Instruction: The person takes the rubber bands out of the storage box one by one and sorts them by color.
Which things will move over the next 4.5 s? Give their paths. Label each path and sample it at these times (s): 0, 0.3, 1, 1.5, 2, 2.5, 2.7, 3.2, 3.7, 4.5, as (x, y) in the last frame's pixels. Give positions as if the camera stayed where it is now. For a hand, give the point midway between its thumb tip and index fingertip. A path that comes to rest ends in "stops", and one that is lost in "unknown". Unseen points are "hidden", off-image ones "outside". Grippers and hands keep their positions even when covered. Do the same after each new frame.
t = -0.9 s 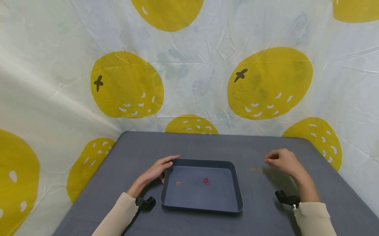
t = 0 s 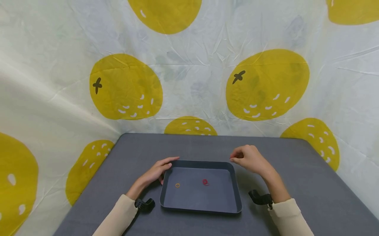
yellow rubber band: (178, 185) (178, 185) (178, 185) (178, 185) (176, 186) (176, 187) (176, 187) (177, 186) (181, 180) (222, 162)
right hand: (234, 161) (221, 161) (189, 171) (182, 181) (180, 186) (181, 186) (180, 186) (182, 186) (185, 179) (228, 163)

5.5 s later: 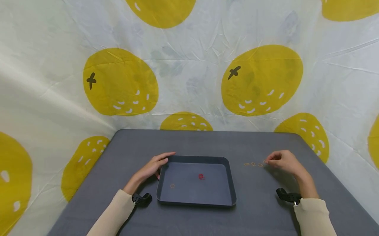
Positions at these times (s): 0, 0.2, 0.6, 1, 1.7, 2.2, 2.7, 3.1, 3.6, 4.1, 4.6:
right hand: (270, 164) (272, 166) (272, 168) (273, 167) (274, 165) (273, 160) (266, 152) (254, 151) (235, 152) (210, 155) (193, 161)

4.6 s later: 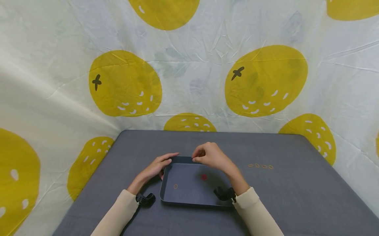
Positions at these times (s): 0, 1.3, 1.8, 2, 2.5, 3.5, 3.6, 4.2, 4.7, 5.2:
yellow rubber band: (175, 186) (175, 186) (175, 186) (176, 186) (176, 186) (175, 186) (175, 186) (177, 186) (183, 178) (196, 167)
right hand: (196, 161) (182, 174) (181, 184) (180, 185) (180, 186) (179, 186) (179, 186) (181, 187) (186, 178) (201, 168)

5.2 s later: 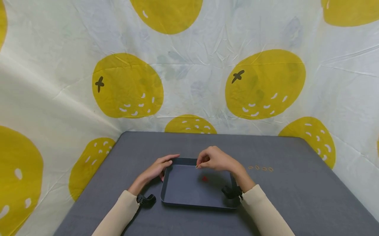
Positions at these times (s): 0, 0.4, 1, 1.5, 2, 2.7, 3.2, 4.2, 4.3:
yellow rubber band: (197, 168) (213, 162) (237, 159) (257, 158) (271, 159) (277, 170) stops
right hand: (201, 169) (218, 165) (242, 161) (261, 159) (276, 161) (284, 171) (285, 171) (272, 160) (270, 159)

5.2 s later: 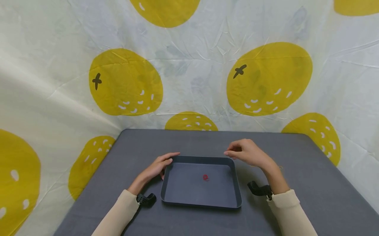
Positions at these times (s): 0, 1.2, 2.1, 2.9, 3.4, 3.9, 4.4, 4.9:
red rubber band: (205, 178) (205, 177) (206, 178) (206, 178) (208, 174) (212, 169) (221, 163) (239, 163)
right hand: (230, 156) (210, 176) (213, 179) (213, 178) (214, 173) (217, 168) (227, 164) (244, 165)

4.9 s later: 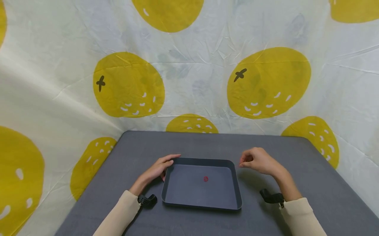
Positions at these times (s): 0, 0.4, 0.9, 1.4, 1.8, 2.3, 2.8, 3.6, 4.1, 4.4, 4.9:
red rubber band: (239, 165) (250, 166) (254, 173) (254, 176) (254, 175) (254, 175) (254, 175) (254, 175) (254, 175) (254, 175) hidden
right hand: (244, 168) (255, 169) (261, 174) (261, 177) (261, 177) (261, 175) (260, 172) (247, 165) (232, 162) (226, 160) (215, 161)

